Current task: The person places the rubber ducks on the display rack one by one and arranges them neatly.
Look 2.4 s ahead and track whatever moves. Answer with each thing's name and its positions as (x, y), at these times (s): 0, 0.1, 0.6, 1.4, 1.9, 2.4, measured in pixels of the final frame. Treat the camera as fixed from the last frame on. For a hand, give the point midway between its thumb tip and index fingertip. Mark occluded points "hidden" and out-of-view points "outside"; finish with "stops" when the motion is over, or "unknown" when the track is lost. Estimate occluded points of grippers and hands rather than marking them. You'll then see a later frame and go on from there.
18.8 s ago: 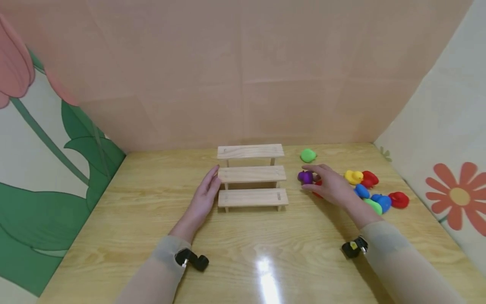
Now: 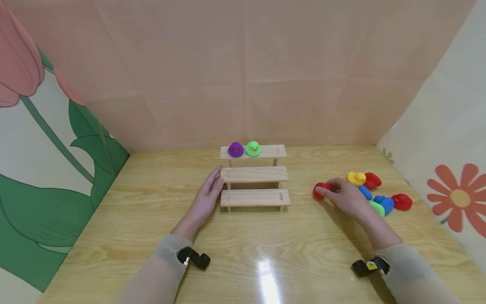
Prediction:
red rubber duck: (321, 191) (321, 191) (326, 185) (324, 177) (311, 157) (289, 148)
right hand: (331, 187) (331, 186) (332, 183) (330, 173) (318, 156) (295, 148)

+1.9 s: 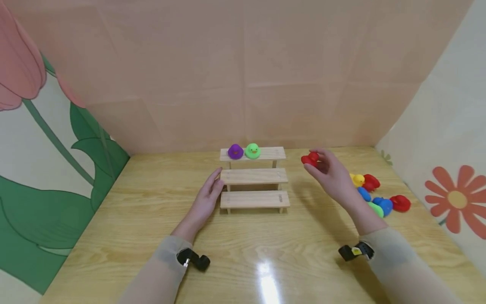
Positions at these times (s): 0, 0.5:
red rubber duck: (310, 159) (288, 150)
right hand: (317, 158) (294, 149)

